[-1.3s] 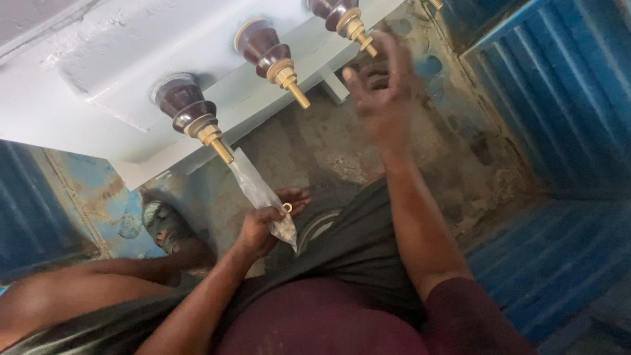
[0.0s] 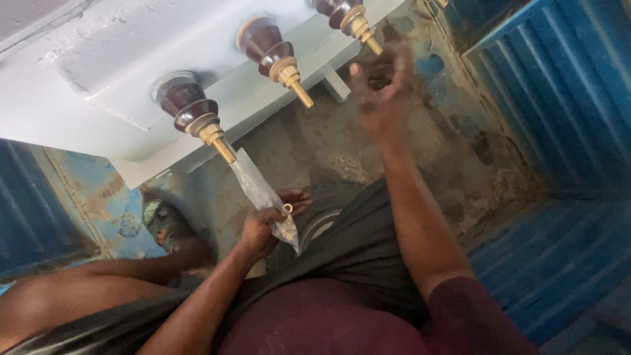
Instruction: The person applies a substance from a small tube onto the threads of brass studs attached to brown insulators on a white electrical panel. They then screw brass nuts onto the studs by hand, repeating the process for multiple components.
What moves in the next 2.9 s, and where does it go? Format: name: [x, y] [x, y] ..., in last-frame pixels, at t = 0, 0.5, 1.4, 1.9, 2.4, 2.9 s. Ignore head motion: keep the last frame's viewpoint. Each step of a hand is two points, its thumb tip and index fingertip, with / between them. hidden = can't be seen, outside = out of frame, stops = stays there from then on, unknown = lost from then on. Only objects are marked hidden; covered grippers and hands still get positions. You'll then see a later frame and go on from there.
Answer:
small clear plastic bag of nuts: [264, 200] [265, 201] [242, 188] [258, 193] [266, 192] [274, 194]
brass nut: [288, 209] [286, 210] [319, 144] [347, 88] [378, 57] [381, 50]
left hand: [279, 218]/[299, 192] [279, 220]/[298, 193] [258, 203]/[271, 181] [273, 207]/[286, 182] [288, 205]/[285, 197] [291, 210]/[293, 201]
right hand: [349, 71]/[383, 49] [352, 65]/[368, 61] [281, 200]/[271, 189] [347, 98]/[358, 83] [372, 68]/[385, 47] [372, 56]/[386, 38]

